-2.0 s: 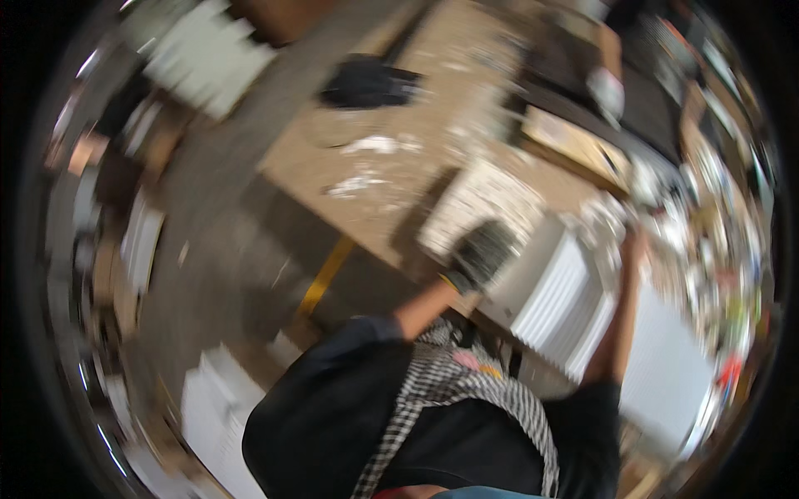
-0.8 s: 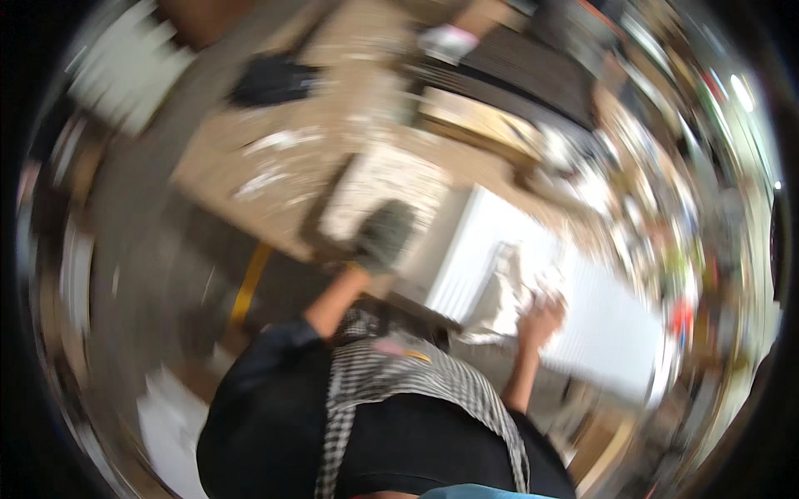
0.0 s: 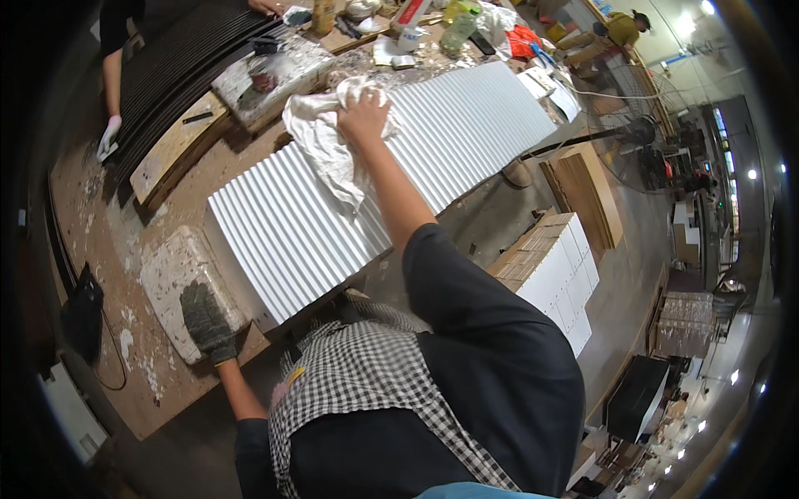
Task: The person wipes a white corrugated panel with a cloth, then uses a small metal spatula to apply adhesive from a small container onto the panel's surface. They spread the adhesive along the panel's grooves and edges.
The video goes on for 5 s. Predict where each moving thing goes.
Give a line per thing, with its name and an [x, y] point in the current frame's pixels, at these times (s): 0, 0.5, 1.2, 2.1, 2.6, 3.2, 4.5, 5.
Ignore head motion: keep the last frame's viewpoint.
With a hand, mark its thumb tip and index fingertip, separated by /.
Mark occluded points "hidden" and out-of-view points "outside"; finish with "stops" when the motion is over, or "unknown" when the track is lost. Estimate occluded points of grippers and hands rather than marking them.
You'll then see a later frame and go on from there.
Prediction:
white cloth: [327, 140] [455, 228] [398, 111] [453, 141] [430, 67] [522, 119] [471, 132] [443, 73]
left hand: [205, 299]/[201, 283] [205, 299]/[199, 285] [211, 289]/[203, 278] [227, 286]/[213, 273] [360, 178]/[353, 150] [355, 182]/[348, 153] [359, 177]/[349, 154] [365, 170]/[355, 152]
right hand: [339, 109]/[350, 92] [489, 198]/[488, 193] [436, 103]/[438, 93] [462, 107]/[486, 102] [446, 58]/[449, 50] [544, 116]/[549, 115] [485, 107]/[500, 100] [460, 41]/[461, 43]

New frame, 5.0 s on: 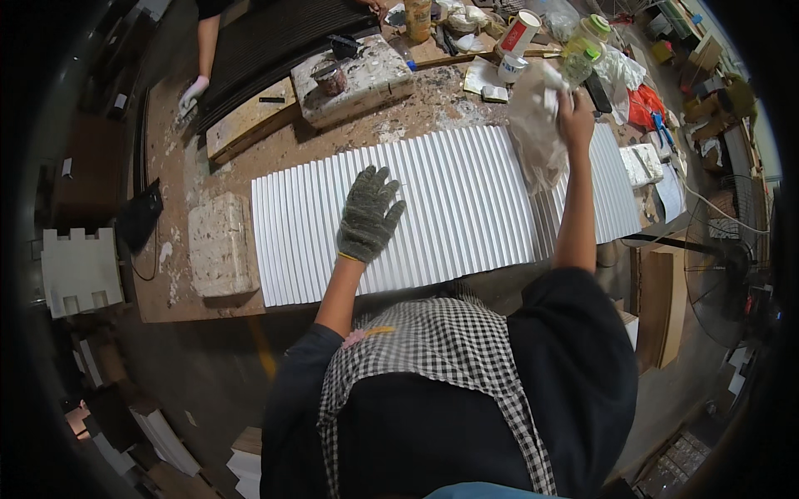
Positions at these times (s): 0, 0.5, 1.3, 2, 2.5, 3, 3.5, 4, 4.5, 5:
white cloth: [537, 122] [464, 118] [450, 112] [151, 247] [197, 230] stops
small blue cap of white adhesive: hidden hidden hidden hidden hidden [360, 84] [367, 74] [284, 280] [243, 254] [243, 258]
small flat metal spatula: hidden hidden hidden hidden hidden hidden hidden [278, 268] [278, 253] [251, 267]
left hand: [399, 205]/[394, 185] [330, 258]/[325, 243] [300, 259]/[293, 243] [176, 245]/[143, 240] [207, 272]/[188, 258] [236, 259]/[222, 238] [264, 279]/[256, 259] [279, 288]/[287, 273] [222, 268]/[230, 242] [217, 269]/[229, 246]
right hand: [560, 90]/[565, 91] [448, 129]/[455, 121] [438, 110]/[446, 105] [339, 200]/[342, 188] [339, 81]/[337, 58] [416, 109]/[421, 101] [351, 85]/[367, 67] [274, 293]/[258, 274] [273, 228]/[268, 243] [248, 271]/[235, 264]

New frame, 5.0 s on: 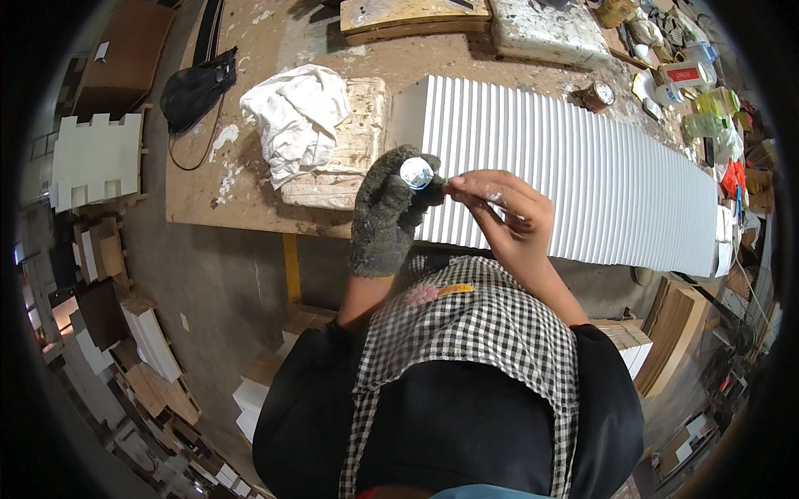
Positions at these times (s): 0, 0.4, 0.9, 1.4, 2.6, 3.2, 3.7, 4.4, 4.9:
small blue cap of white adhesive: [416, 173] [423, 177] [428, 183] [424, 179] [432, 183] [427, 183] [430, 182] [428, 179] [436, 180]
left hand: [397, 180]/[411, 152] [399, 178]/[420, 153] [404, 182]/[427, 162] [401, 181]/[423, 159] [407, 182]/[430, 164] [407, 180]/[426, 162] [412, 182]/[428, 161] [407, 178]/[426, 160] [417, 180]/[433, 162]
right hand: [463, 200]/[455, 185] [470, 194]/[463, 180] [463, 207]/[459, 193] [472, 205]/[467, 193] [472, 204]/[472, 190] [478, 206]/[474, 193] [469, 203]/[470, 196] [481, 184]/[477, 175] [471, 207]/[466, 202]

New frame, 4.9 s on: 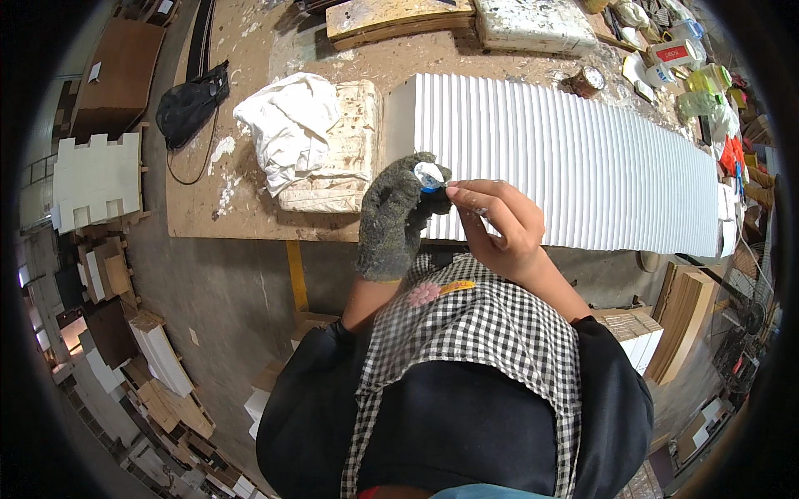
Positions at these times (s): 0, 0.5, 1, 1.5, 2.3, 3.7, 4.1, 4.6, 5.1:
small blue cap of white adhesive: [428, 176] [425, 176] [427, 180] [425, 181] [328, 165] [310, 174] stops
small flat metal spatula: [476, 203] [478, 173] [474, 186] [475, 174] [514, 80] [447, 65] stops
left hand: [407, 176]/[423, 158] [401, 174]/[422, 158] [403, 172]/[424, 160] [401, 175]/[425, 161] [311, 172]/[323, 151] [296, 175]/[307, 163] [294, 176]/[307, 162] [299, 171]/[308, 164] [299, 171]/[309, 165]
right hand: [464, 199]/[457, 194] [473, 172]/[467, 164] [462, 192]/[461, 182] [477, 168]/[473, 161] [519, 68]/[518, 63] [443, 56]/[445, 58] stops

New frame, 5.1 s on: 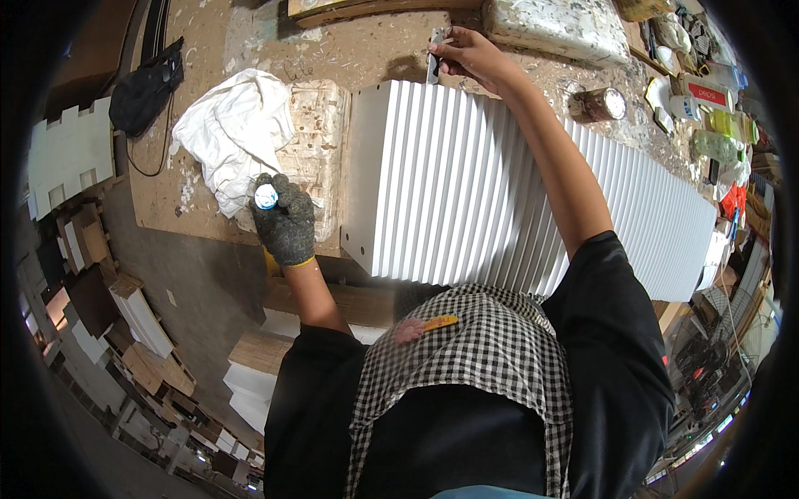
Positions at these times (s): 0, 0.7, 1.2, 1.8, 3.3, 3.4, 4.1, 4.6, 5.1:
small flat metal spatula: [434, 56] [438, 54] [438, 55] [426, 54] [439, 65] [438, 67] [443, 52] [469, 96] [449, 102]
right hand: [430, 46]/[433, 46] [432, 45]/[437, 43] [434, 45]/[435, 46] [418, 46]/[419, 45] [436, 66]/[433, 63] [436, 67]/[433, 65] [446, 51]/[442, 46] [469, 101]/[464, 90] [453, 120]/[445, 98]

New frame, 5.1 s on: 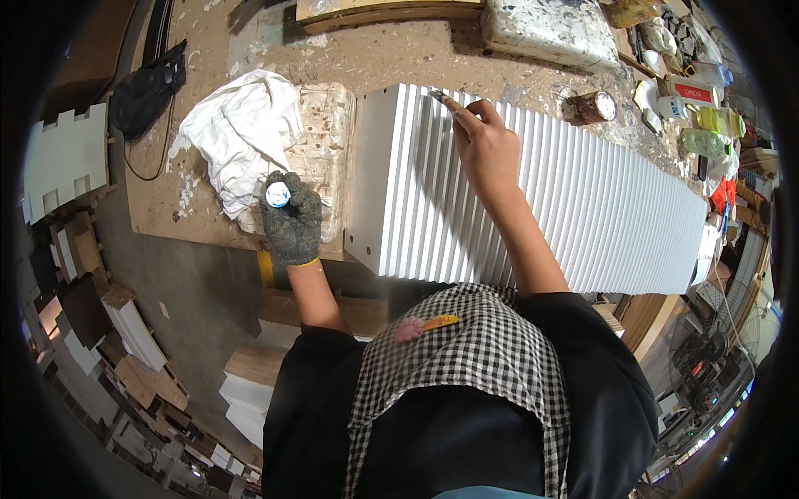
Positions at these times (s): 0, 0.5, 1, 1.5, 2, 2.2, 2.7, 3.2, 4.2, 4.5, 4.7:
small blue cap of white adhesive: [277, 195] [278, 195] [279, 194] [307, 181] [415, 255] [444, 281] [460, 320] [427, 273] [406, 205] [420, 199] [414, 149]
small flat metal spatula: [452, 105] [455, 101] [474, 119] [460, 178] [460, 280] [492, 304] [491, 336] [470, 312] [423, 241] [439, 235] [459, 213]
left hand: [264, 186]/[275, 183] [261, 188]/[272, 179] [264, 187]/[275, 177] [290, 190]/[307, 166] [405, 277]/[416, 224] [431, 299]/[444, 248] [451, 334]/[460, 295] [421, 285]/[427, 250] [394, 215]/[414, 184] [403, 203]/[428, 175] [399, 154]/[421, 130]
right hand: [456, 122]/[448, 101] [463, 120]/[454, 95] [477, 109]/[466, 106] [458, 194]/[462, 187] [478, 287]/[454, 276] [499, 309]/[486, 304] [494, 344]/[496, 335] [471, 315]/[481, 300] [424, 249]/[431, 220] [437, 244]/[446, 214] [449, 223]/[462, 193]

